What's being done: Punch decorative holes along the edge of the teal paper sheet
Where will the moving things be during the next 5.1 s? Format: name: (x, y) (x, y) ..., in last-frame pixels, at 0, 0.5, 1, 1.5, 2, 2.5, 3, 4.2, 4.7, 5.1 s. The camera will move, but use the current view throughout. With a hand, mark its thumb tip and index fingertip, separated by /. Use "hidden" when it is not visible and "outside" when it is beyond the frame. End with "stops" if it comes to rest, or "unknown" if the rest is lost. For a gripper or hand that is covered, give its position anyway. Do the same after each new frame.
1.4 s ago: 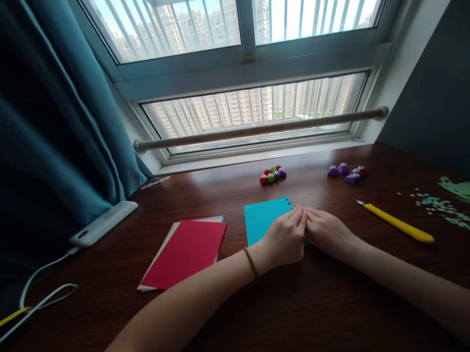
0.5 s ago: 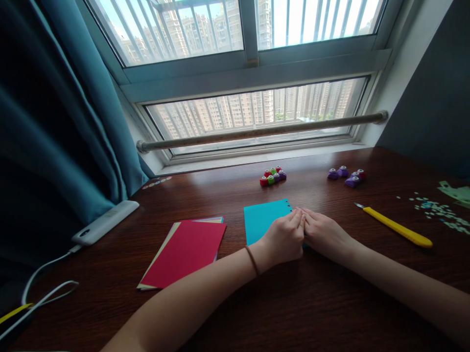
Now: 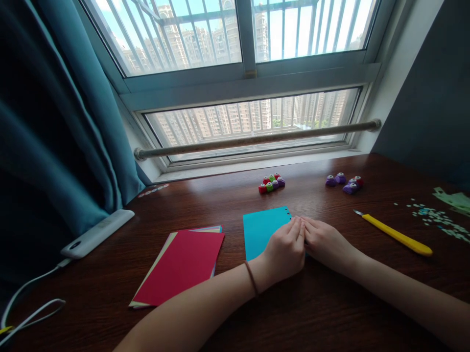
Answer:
teal paper sheet: (266, 231) (269, 233) (270, 231) (268, 230) (267, 230) (268, 229) (267, 230) (275, 225) (276, 227) (276, 229)
green craft punch: hidden (301, 229) (315, 202) (328, 201) (331, 189) (342, 186) (353, 182) stops
left hand: (305, 246)/(307, 225) (303, 245)/(293, 221) (308, 250)/(290, 222) (306, 247)/(287, 222) (307, 247)/(288, 222) (307, 247)/(288, 221) (300, 243)/(289, 221) (290, 222)/(296, 214) (303, 238)/(297, 218) (303, 245)/(295, 222)
right hand: (303, 236)/(293, 227) (304, 232)/(295, 218) (319, 201)/(310, 201) (325, 204)/(325, 198) (332, 198)/(336, 188) (326, 181)/(326, 177) (300, 218)/(296, 218) (298, 216)/(296, 222) (300, 219)/(303, 222) unknown

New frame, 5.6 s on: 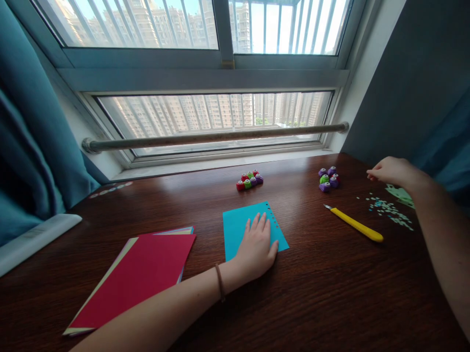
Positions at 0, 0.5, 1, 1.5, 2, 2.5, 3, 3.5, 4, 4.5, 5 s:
red craft punch: (240, 186) (240, 186) (239, 187) (236, 187) (282, 207) (280, 213) (280, 213) (279, 212) (280, 212) (279, 214) (278, 216)
stack of colored paper with red top sheet: (138, 277) (138, 277) (138, 277) (138, 277) (138, 277) (143, 282) (137, 278) (146, 275) (151, 251) (145, 248) (145, 248)
right hand: (367, 175)/(371, 180) (297, 190)/(295, 191) (242, 186)/(240, 180) (237, 191)/(235, 186) (286, 210)/(282, 200) (282, 215)/(277, 208) (282, 215)/(278, 209) (280, 216)/(276, 209) (281, 215)/(277, 209) (278, 219)/(275, 210) (276, 222)/(274, 212)

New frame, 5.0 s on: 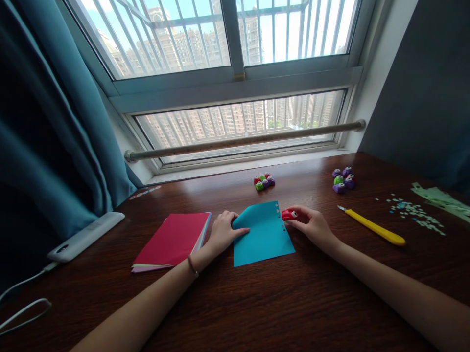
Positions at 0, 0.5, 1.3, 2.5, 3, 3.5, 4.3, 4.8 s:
teal paper sheet: (261, 233) (256, 223) stops
left hand: (248, 229)/(241, 221) (239, 217)/(241, 213) stops

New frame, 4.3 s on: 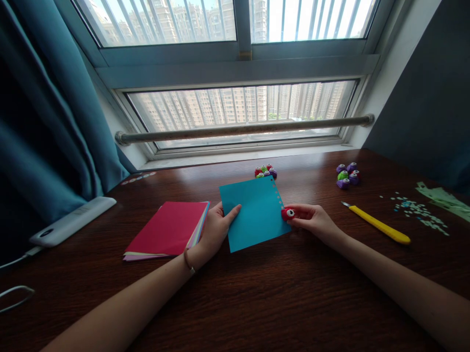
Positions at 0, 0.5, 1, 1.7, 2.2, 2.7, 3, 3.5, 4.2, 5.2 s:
teal paper sheet: (255, 212) (255, 214) (255, 213) (255, 213) (257, 220) (257, 224) (258, 224) (258, 223) (258, 224) (260, 229)
red craft punch: (288, 213) (288, 214) (286, 216) (286, 216) (285, 220) (285, 221) (285, 223) stops
left hand: (239, 207)/(239, 201) (241, 209)/(240, 203) (241, 209)/(239, 204) (241, 208)/(241, 202) (246, 213)/(242, 205) (261, 239)/(264, 220) (264, 246)/(266, 222) (264, 246)/(267, 222) (265, 249)/(267, 223) (279, 228)/(280, 209)
right hand: (289, 223)/(283, 208) (288, 223)/(282, 208) (288, 225)/(282, 211) (288, 225)/(282, 211) (285, 227)/(281, 217) (286, 229)/(282, 217) (286, 229)/(283, 222) (287, 233)/(281, 224) (286, 231)/(282, 223) (294, 209)/(291, 203)

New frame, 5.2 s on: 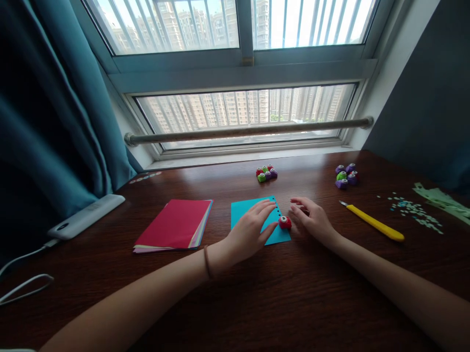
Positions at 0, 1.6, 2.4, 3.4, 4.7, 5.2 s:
red craft punch: (284, 222) (284, 222) (283, 222) (286, 222) (332, 188) (331, 188)
right hand: (293, 207)/(290, 202) (279, 217)/(278, 206) (280, 217)/(277, 206) (280, 216)/(282, 210) (329, 189)/(335, 190) (329, 191)/(330, 186)

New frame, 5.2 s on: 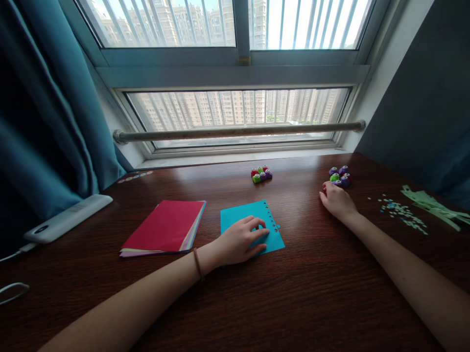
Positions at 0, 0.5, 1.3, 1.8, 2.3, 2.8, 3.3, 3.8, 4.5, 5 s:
green craft punch: (256, 179) (256, 179) (256, 179) (256, 179) (256, 179) (256, 179) (256, 179) (256, 179) (272, 186) (289, 212)
left hand: (266, 248)/(271, 235) (266, 251)/(272, 240) (265, 246)/(270, 239) (265, 247)/(269, 239) (265, 247)/(269, 240) (265, 249)/(268, 243) (267, 255)/(272, 250) (267, 251)/(270, 243) (268, 251)/(271, 238) (264, 243)/(267, 230)
right hand: (322, 193)/(323, 188) (279, 227)/(277, 223) (284, 220)/(286, 220) (363, 191)/(360, 191) (322, 178)/(329, 186) (260, 281)/(275, 282) (262, 288)/(250, 284) (267, 191)/(258, 183) (268, 189)/(269, 184) (289, 212)/(287, 210)

